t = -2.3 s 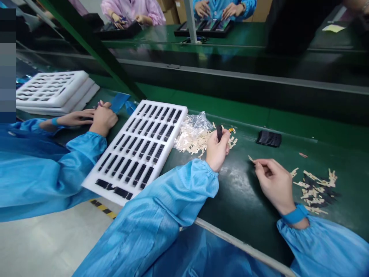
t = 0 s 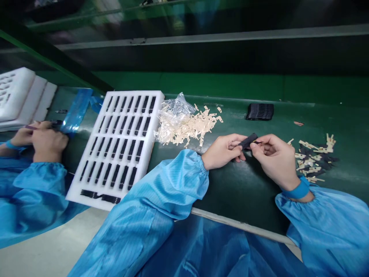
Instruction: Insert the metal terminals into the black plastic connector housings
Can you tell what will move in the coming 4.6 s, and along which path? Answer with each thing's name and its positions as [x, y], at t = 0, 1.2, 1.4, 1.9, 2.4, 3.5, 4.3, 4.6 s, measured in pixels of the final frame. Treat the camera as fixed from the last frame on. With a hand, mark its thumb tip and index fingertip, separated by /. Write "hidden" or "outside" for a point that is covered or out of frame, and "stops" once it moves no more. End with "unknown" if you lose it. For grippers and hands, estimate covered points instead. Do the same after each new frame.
black plastic connector housing: [248, 142] [248, 141] [248, 141] [248, 141] [241, 138] [248, 144] stops
small black and gold terminal: [255, 143] hidden hidden hidden [249, 138] [255, 143] [255, 142] hidden
left hand: [245, 149]/[252, 141] [245, 149]/[252, 141] [245, 149]/[253, 141] [249, 149]/[249, 142] [246, 139]/[242, 140] [255, 152]/[249, 144] stops
right hand: [249, 145]/[254, 146] [251, 145]/[254, 146] [251, 145]/[254, 146] [252, 144]/[254, 149] [265, 139]/[265, 138] [254, 145]/[257, 148] stops

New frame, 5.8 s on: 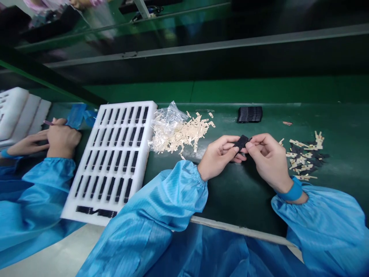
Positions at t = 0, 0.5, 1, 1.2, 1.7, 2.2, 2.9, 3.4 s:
black plastic connector housing: [240, 144] [239, 147] [237, 148] [237, 149] [239, 150] [238, 150] [238, 153] [239, 147]
left hand: [244, 149]/[241, 141] [242, 150]/[244, 138] [238, 150]/[244, 139] [237, 150]/[244, 140] [239, 152]/[245, 142] [239, 152]/[244, 143] [242, 154]/[242, 148] [242, 148]/[236, 143]
right hand: [246, 144]/[250, 144] [247, 144]/[249, 145] [246, 147]/[247, 147] [256, 140]/[254, 140] [253, 140]/[254, 145] [257, 136]/[251, 137] [248, 147]/[239, 147] [248, 141]/[245, 142]

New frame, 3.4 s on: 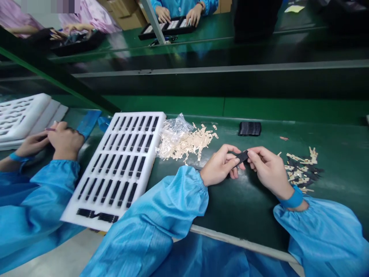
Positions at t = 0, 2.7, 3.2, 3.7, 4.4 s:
right hand: [249, 152]/[245, 154] [235, 160]/[229, 156] [235, 160]/[229, 155] unknown

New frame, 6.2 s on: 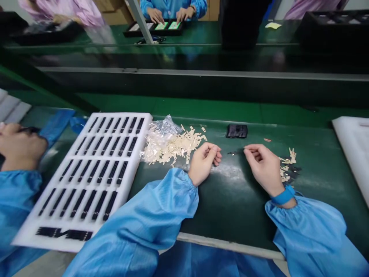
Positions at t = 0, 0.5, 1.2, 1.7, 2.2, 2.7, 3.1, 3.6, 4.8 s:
small black and gold terminal: [232, 153] [233, 155] [234, 158] [229, 157] [226, 160] [227, 161] [231, 155] [238, 151] [230, 160]
left hand: [219, 146]/[218, 151] [223, 148]/[221, 154] [232, 159]/[230, 155] [225, 156]/[228, 155] [227, 157]/[225, 153] [225, 161]/[227, 163] [191, 138]/[192, 138] [227, 172]/[237, 171] [228, 162]/[228, 162]
right hand: [245, 149]/[244, 149] [235, 153]/[233, 153] [237, 152]/[234, 154] [239, 154]/[236, 151] [229, 164]/[228, 166] [230, 163]/[229, 165] [234, 159]/[233, 161] [241, 155]/[241, 156] [233, 164]/[231, 164]

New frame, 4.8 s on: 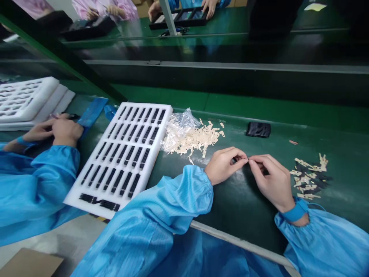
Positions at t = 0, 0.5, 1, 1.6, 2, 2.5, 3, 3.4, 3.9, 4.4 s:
small black and gold terminal: [248, 159] hidden hidden [251, 155] [266, 146] [265, 146] [255, 154] hidden hidden hidden
black plastic connector housing: hidden hidden hidden hidden [252, 129] [247, 153] stops

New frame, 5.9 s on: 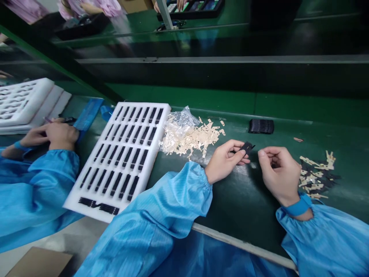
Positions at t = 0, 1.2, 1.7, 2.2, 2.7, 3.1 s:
black plastic connector housing: [246, 149] [246, 155] [246, 153] [250, 156] stops
left hand: [248, 153]/[246, 148] [247, 159]/[246, 154] [248, 158]/[245, 154] [251, 162]/[249, 158] [247, 161]/[251, 155] [250, 159]/[251, 154]
right hand: [260, 153]/[261, 152] [254, 155]/[254, 157] [253, 157]/[256, 147] [256, 158]/[259, 162] [255, 157]/[258, 161] [264, 155]/[266, 148]

